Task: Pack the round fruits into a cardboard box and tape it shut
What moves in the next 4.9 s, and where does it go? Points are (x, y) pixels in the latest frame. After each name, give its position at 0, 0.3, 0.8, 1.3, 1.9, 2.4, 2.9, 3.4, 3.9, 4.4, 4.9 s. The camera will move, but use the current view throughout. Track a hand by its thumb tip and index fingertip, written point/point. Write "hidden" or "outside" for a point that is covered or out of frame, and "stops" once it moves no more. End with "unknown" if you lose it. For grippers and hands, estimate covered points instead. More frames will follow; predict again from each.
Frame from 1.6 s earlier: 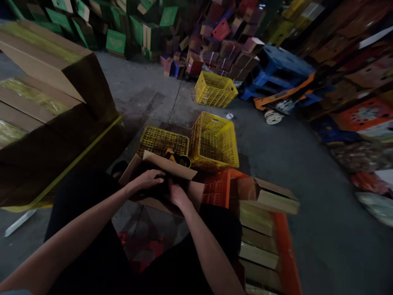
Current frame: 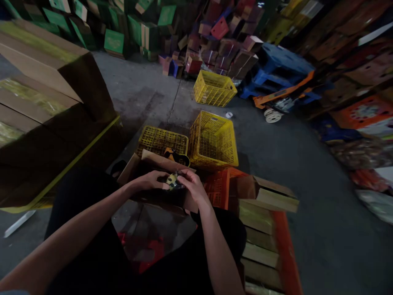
clear plastic pack of green fruit: (174, 181) (174, 178) (173, 177) (169, 178) (172, 179) (170, 180) (170, 190) hidden hidden hidden hidden
clear plastic pack of green fruit: hidden hidden hidden hidden hidden hidden hidden (161, 187) (164, 178) (165, 179) (174, 173)
left hand: (169, 186)/(173, 179) (169, 181)/(169, 172) (170, 177)/(171, 170) (170, 172)/(169, 173) (168, 173)/(168, 171) (164, 182)/(167, 172) (154, 189)/(160, 190) (154, 193)/(155, 192) (166, 170)/(160, 175) (163, 165)/(157, 177) (167, 168)/(168, 164)
right hand: (179, 176)/(178, 173) (183, 176)/(182, 169) (177, 177)/(174, 171) (170, 184)/(167, 175) (173, 185)/(171, 173) (173, 185)/(173, 170) (177, 190)/(171, 186) (175, 195)/(171, 191) (176, 176)/(172, 183) (175, 176)/(172, 176) (180, 176)/(183, 171)

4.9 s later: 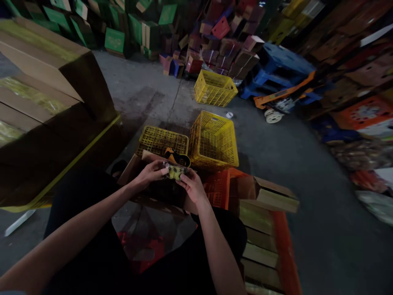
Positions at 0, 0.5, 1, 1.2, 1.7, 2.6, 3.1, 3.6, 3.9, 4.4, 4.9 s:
left hand: (168, 168)/(168, 164) (166, 166)/(166, 169) (165, 165)/(162, 174) (165, 165)/(161, 173) (166, 165)/(164, 171) (166, 174)/(166, 170) (164, 168)/(162, 169) (165, 169)/(163, 168) (168, 180)/(171, 168) (170, 185)/(173, 169) (166, 180)/(169, 169)
right hand: (181, 176)/(184, 171) (184, 172)/(182, 171) (184, 172)/(183, 173) (184, 174)/(184, 172) (184, 174)/(185, 168) (184, 174)/(185, 175) (179, 177)/(180, 167) (179, 180)/(179, 172) (178, 182)/(179, 175) (175, 183)/(176, 171) (173, 185)/(174, 171)

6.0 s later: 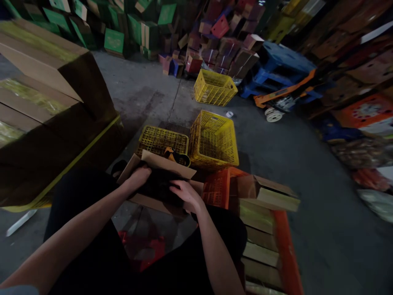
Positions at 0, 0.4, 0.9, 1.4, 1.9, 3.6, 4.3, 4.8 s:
clear plastic pack of green fruit: hidden hidden (166, 179) (169, 176) (169, 175) (177, 182) hidden hidden
clear plastic pack of green fruit: hidden hidden hidden hidden hidden hidden (156, 182) (169, 174)
left hand: (145, 175)/(148, 177) (150, 173)/(152, 175) (163, 168)/(166, 167) (166, 171)/(167, 172) (166, 169)/(168, 171) unknown
right hand: (171, 187)/(166, 184) (171, 188)/(167, 180) (174, 178)/(169, 177) (175, 178)/(173, 170) (175, 180)/(174, 167) (175, 183)/(178, 183) (172, 181)/(168, 176) (174, 179)/(173, 170)

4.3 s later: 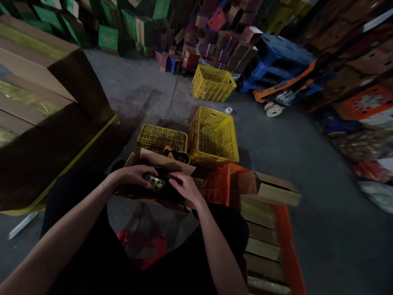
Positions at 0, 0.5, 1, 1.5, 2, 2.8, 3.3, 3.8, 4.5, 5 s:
clear plastic pack of green fruit: (155, 181) (168, 173) (166, 170) (172, 171) (173, 170) (169, 168) (173, 172) (170, 172) (170, 172) (173, 173)
left hand: (150, 187)/(158, 178) (161, 167)/(167, 162) (163, 172)/(166, 158) (165, 171)/(166, 161) (163, 165)/(160, 165) (163, 170)/(165, 162) (165, 170)/(169, 164) (165, 175)/(169, 165) (166, 178)/(166, 166) (166, 174)/(166, 165)
right hand: (171, 180)/(167, 174) (173, 177)/(172, 168) (177, 176)/(179, 158) (182, 171)/(182, 168) (187, 168)/(187, 168) (184, 169)/(180, 163) (176, 179)/(177, 163) (176, 175)/(174, 167) (174, 178)/(177, 162) (175, 180)/(176, 168)

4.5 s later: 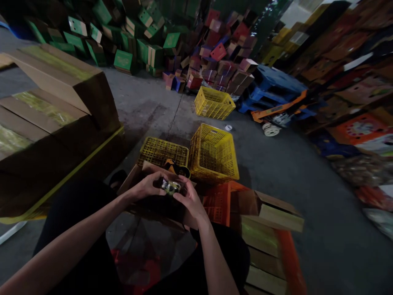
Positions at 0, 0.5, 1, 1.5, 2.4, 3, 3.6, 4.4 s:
right hand: (175, 194)/(179, 177) (175, 195)/(177, 183) (175, 193)/(176, 181) (173, 193)/(173, 182) (173, 195)/(175, 179) (172, 195)/(172, 184) (180, 189)/(182, 187) (174, 192)/(175, 179)

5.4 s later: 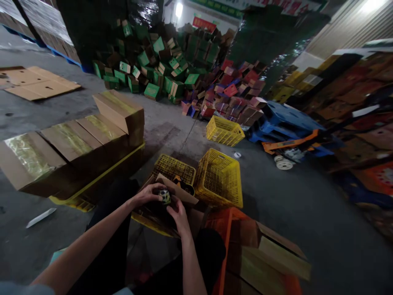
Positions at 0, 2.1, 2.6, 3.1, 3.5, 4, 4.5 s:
left hand: (164, 199)/(167, 188) (159, 204)/(158, 200) unknown
right hand: (168, 207)/(170, 197) (173, 207)/(170, 201) (176, 212)/(171, 211) (181, 212)/(177, 211) (183, 213)/(178, 209) (176, 207)/(171, 207) (178, 201)/(174, 200)

